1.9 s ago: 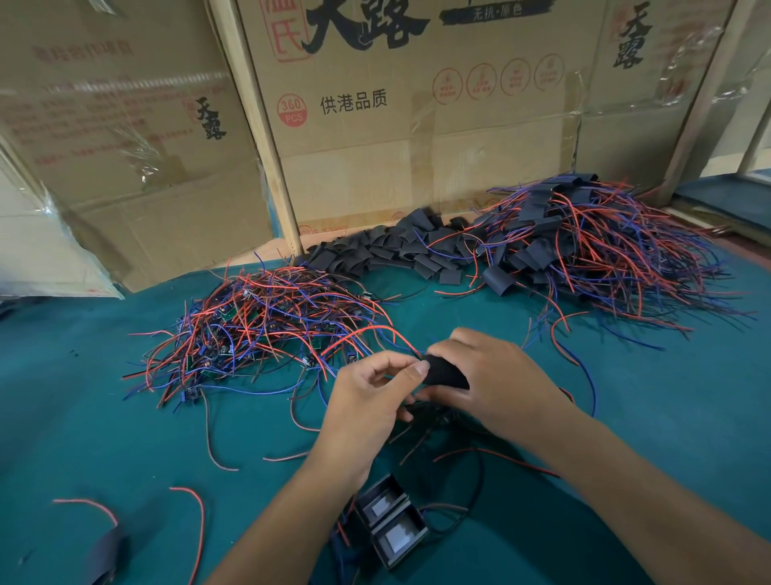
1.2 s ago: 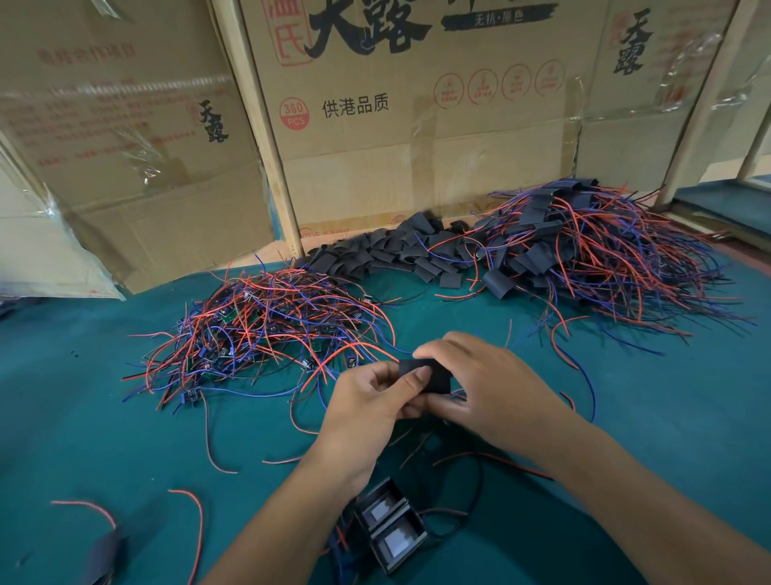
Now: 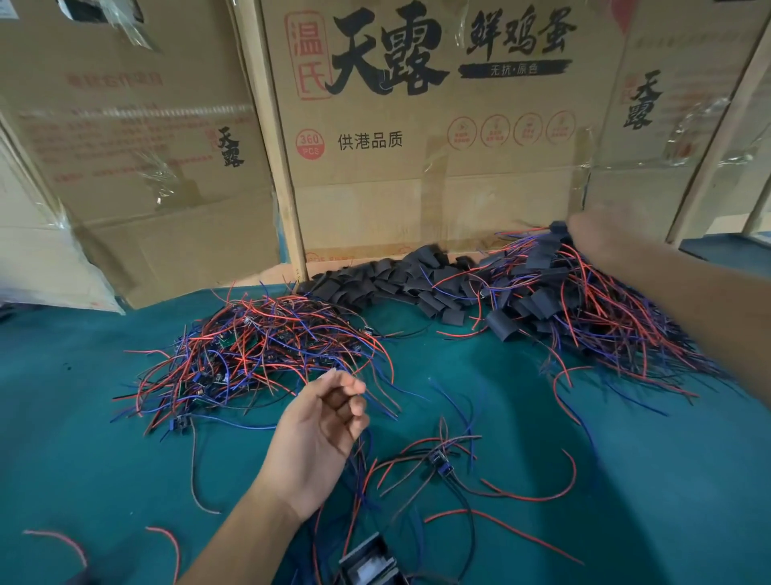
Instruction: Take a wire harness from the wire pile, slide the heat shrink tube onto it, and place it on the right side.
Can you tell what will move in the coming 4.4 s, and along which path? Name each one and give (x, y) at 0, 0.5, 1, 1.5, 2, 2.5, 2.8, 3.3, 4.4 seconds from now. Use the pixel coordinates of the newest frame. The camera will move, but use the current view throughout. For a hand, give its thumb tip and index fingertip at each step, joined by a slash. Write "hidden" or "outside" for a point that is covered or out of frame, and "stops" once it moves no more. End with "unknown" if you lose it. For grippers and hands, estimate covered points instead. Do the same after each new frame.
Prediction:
black heat shrink tube: hidden hidden (421, 307) (399, 411) (422, 411) (431, 403) (432, 401) (448, 371) (408, 408)
red and blue wire harness: hidden hidden hidden hidden (190, 405) (173, 398) (216, 331) (312, 329) (286, 347)
left hand: (338, 374)/(349, 385) (338, 375)/(346, 385) (356, 390)/(363, 385) (404, 434)/(402, 373) (180, 418)/(187, 416) (183, 401)/(181, 393) (231, 341)/(211, 334) (305, 322)/(319, 316) (270, 334)/(292, 326)
right hand: (595, 239)/(596, 245) (458, 301)/(462, 304) (426, 305)/(434, 318) (400, 398)/(382, 416) (419, 402)/(393, 402) (425, 392)/(402, 395) (428, 390)/(406, 394) (449, 360)/(425, 359) (396, 428)/(389, 419)

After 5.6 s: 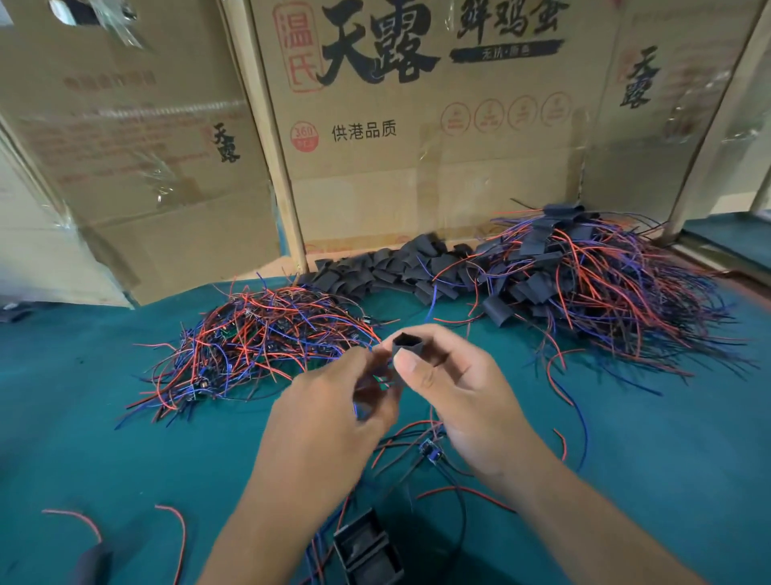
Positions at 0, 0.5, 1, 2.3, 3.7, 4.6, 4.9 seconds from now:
black heat shrink tube: (407, 350) (446, 328) (484, 343) (426, 388) (425, 393) (439, 377) (473, 324)
red and blue wire harness: (367, 384) (356, 389) (353, 394) (345, 397) (399, 392) (425, 380) (461, 330)
left hand: (402, 382)/(392, 373) (397, 371)/(383, 397) (381, 387)/(380, 397) (369, 416)/(377, 368) (411, 402)/(398, 391) (384, 385)/(388, 384) (381, 394)/(386, 398)
right hand: (400, 357)/(388, 348) (447, 319)/(427, 315) (474, 366)/(461, 330) (406, 403)/(407, 376) (405, 413)/(401, 377) (432, 385)/(427, 370) (467, 324)/(462, 316)

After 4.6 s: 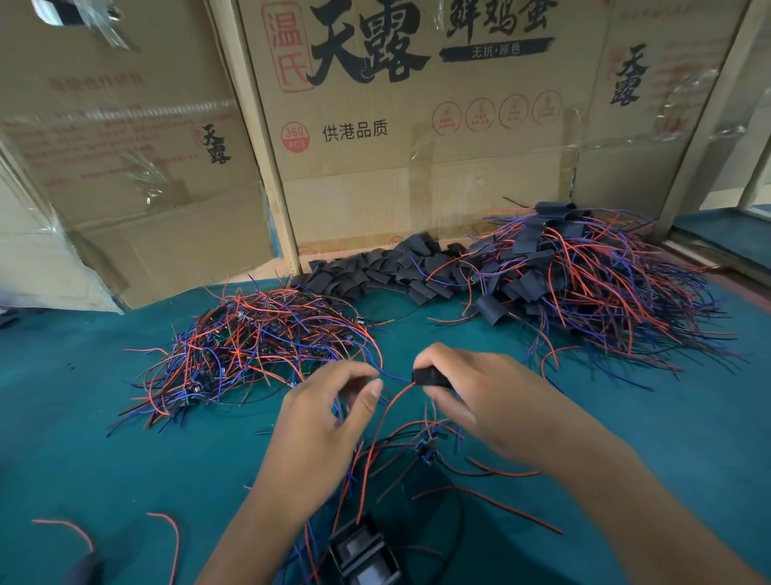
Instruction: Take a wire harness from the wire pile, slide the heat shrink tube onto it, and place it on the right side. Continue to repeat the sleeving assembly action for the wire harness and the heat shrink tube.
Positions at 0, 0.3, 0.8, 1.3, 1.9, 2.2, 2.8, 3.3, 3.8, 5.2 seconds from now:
black heat shrink tube: (432, 378) (466, 324) (572, 199) (565, 203) (557, 207) stops
red and blue wire harness: (419, 380) (454, 329) (564, 207) hidden hidden hidden hidden hidden hidden hidden
red and blue wire harness: hidden hidden hidden hidden (307, 361) (311, 360) (402, 302) (352, 362) (307, 360) (335, 370)
black heat shrink tube: hidden hidden hidden hidden hidden hidden hidden hidden (422, 284) (361, 388)
left hand: (377, 386)/(382, 385) (375, 395)/(380, 399) (362, 391)/(368, 389) (360, 396)/(364, 401) (275, 384)/(276, 381) (276, 382)/(277, 376) (318, 380)/(324, 377) (358, 371)/(365, 373) (299, 358)/(327, 344) (333, 371)/(365, 368)
right hand: (425, 385)/(420, 370) (460, 324)/(455, 315) (585, 198)/(589, 194) (503, 221)/(501, 206) (297, 368)/(311, 351) (299, 373)/(315, 354) (409, 310)/(411, 303) (359, 376)/(355, 352) (434, 279)/(428, 286) (378, 388)/(379, 396)

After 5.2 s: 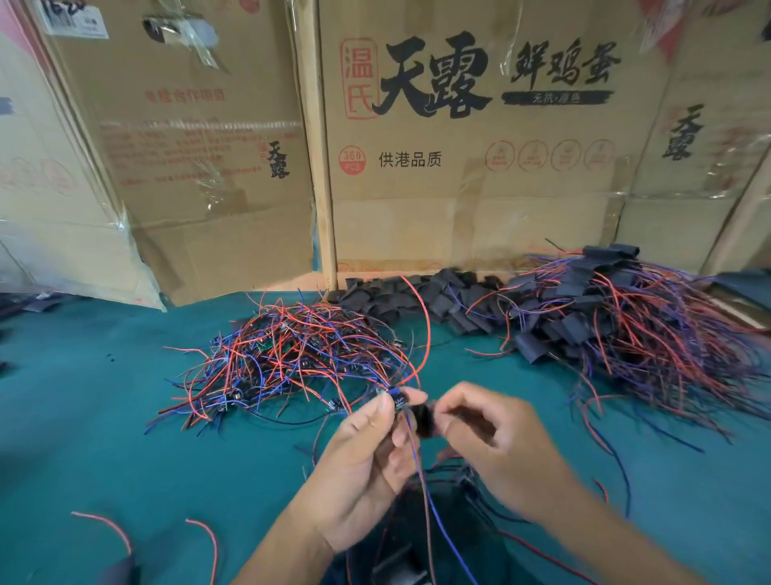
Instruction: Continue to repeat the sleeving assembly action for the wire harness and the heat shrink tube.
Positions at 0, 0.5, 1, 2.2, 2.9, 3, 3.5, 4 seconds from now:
red and blue wire harness: (399, 399) (425, 419) (329, 367) (334, 368) (428, 423) (428, 424) (430, 431) (435, 429)
black heat shrink tube: (423, 420) (448, 448) (472, 429) (434, 474) (458, 433) stops
left hand: (402, 401)/(425, 399) (430, 425)/(447, 429) (319, 363)/(350, 354) (328, 366)/(358, 357) (425, 412)/(441, 430) (420, 410)/(437, 424) (429, 418)/(422, 436) (428, 423)/(436, 432)
right hand: (439, 423)/(439, 430) (443, 429)/(447, 443) (468, 456)/(461, 425) (426, 495)/(421, 460) (458, 450)/(450, 419) (459, 450)/(451, 418) (451, 456)/(444, 419) (453, 449)/(446, 413)

